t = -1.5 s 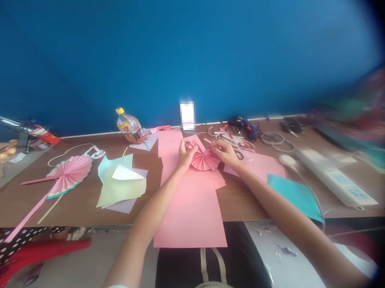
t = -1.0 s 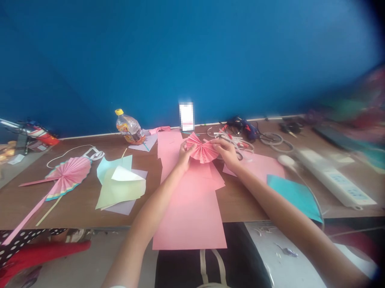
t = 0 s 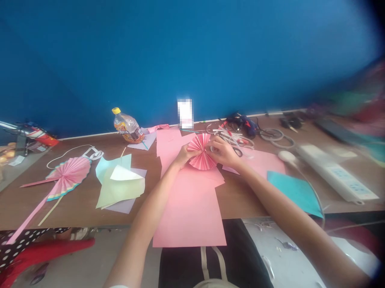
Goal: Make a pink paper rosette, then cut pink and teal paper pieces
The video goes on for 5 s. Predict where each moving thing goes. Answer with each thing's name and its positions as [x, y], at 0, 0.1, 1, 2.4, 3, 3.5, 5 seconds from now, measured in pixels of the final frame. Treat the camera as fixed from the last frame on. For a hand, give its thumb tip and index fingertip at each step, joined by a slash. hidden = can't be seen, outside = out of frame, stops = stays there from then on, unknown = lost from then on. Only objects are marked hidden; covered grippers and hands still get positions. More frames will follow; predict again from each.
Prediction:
left hand: [202, 152]/[202, 145] [203, 152]/[202, 145] [203, 152]/[202, 147] [201, 151]/[201, 146] [200, 152]/[200, 146] [198, 149]/[197, 144] [208, 148]/[212, 149]
right hand: [209, 151]/[205, 149] [209, 151]/[206, 150] [211, 150]/[207, 152] [210, 150]/[207, 151] [211, 148]/[210, 149] [213, 147]/[212, 146] [211, 147]/[213, 151]

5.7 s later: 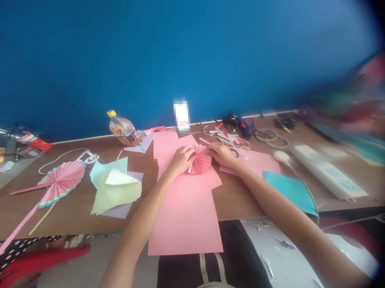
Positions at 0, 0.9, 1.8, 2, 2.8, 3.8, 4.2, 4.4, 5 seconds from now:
left hand: [196, 156]/[197, 154] [202, 161]/[200, 158] [193, 161]/[196, 158] [193, 161]/[196, 159] [195, 156]/[195, 159] [196, 154]/[199, 158] [182, 156]/[184, 155] [184, 160]/[184, 158] [182, 160]/[180, 162]
right hand: [209, 151]/[208, 153] [203, 158]/[202, 158] [203, 159]/[201, 160] [201, 159]/[198, 160] [202, 158]/[200, 161] stops

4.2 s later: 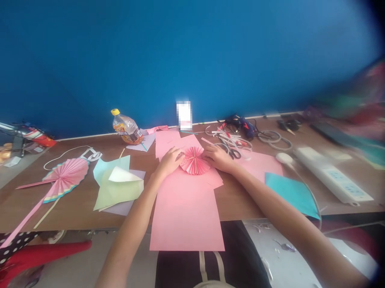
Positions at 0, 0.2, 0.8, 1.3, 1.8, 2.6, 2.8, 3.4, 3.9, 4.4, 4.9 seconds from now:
pink pleated paper rosette: [194, 160] [195, 160] [195, 160] [195, 160] [195, 160] [195, 159] [195, 159] [195, 155] stops
left hand: [184, 156]/[186, 154] [185, 160]/[186, 158] [183, 159]/[182, 161] [189, 159]/[189, 160] [189, 159]/[188, 163] [190, 159]/[188, 160] [185, 160]/[181, 159] [182, 155]/[182, 157] [184, 154]/[181, 152] stops
right hand: [204, 157]/[203, 160] [204, 157]/[202, 158] [204, 157]/[203, 158] [204, 157]/[202, 159] [204, 157]/[202, 160] [204, 157]/[202, 159] [212, 150]/[206, 151] [214, 154]/[212, 153] [215, 155]/[213, 155] [217, 152]/[214, 152] [216, 149]/[212, 150]

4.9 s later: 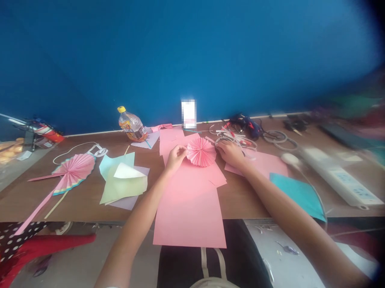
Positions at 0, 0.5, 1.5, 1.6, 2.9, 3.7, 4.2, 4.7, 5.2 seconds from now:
pink pleated paper rosette: [200, 151] [199, 146] [201, 147] [202, 147] [204, 149] [200, 146] [200, 147] [207, 135] [189, 145]
left hand: [188, 152]/[186, 151] [186, 150]/[182, 150] [189, 152]/[187, 148] [190, 153]/[190, 152] [191, 154]/[192, 153] [189, 152]/[190, 154] [187, 151]/[189, 152] [191, 151]/[193, 149] [179, 145]/[189, 146]
right hand: [220, 148]/[216, 149] [215, 149]/[215, 145] [217, 145]/[216, 145] [217, 144]/[216, 145] [219, 143]/[219, 143] [213, 147]/[214, 148] [214, 147]/[213, 147] [220, 144]/[216, 141] [208, 157]/[202, 161]

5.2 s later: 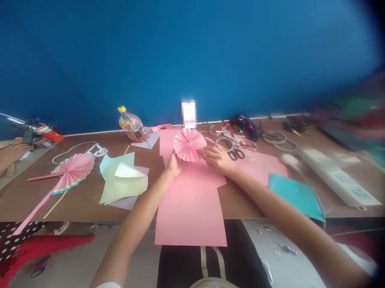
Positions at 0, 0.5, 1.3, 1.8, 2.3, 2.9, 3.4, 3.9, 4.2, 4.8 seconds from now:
pink pleated paper rosette: [189, 145] [195, 148] [201, 149] [204, 145] [205, 146] [203, 152] stops
left hand: [180, 145]/[190, 146] [189, 150]/[190, 148] [197, 152]/[200, 154] [203, 155]/[202, 148] [205, 158]/[203, 147] [199, 153]/[201, 152] [198, 154]/[199, 155] stops
right hand: [209, 158]/[202, 161] [212, 153]/[206, 150] [206, 152]/[204, 150] [208, 148]/[205, 148] [208, 149]/[208, 151] [206, 152]/[208, 155] stops

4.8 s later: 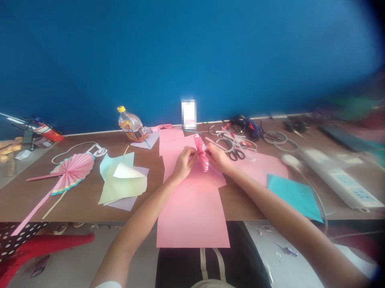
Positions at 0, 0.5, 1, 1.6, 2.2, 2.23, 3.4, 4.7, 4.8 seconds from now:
pink pleated paper rosette: [202, 153] [202, 153] [202, 151] [198, 151] [194, 147] [195, 147] [200, 147] [212, 135] [211, 137]
left hand: [197, 155]/[198, 156] [198, 157]/[200, 154] [202, 157]/[205, 153] [197, 155]/[197, 151] [192, 152]/[191, 147] [192, 152]/[190, 146] [194, 152]/[191, 146] [200, 181]/[199, 166] [201, 181]/[200, 166]
right hand: [205, 153]/[204, 155] [205, 153]/[205, 155] [208, 155]/[206, 157] [205, 154]/[202, 152] [201, 158]/[200, 150] [202, 156]/[201, 150] [209, 149]/[211, 141] [220, 141]/[224, 138] [219, 141]/[223, 138]

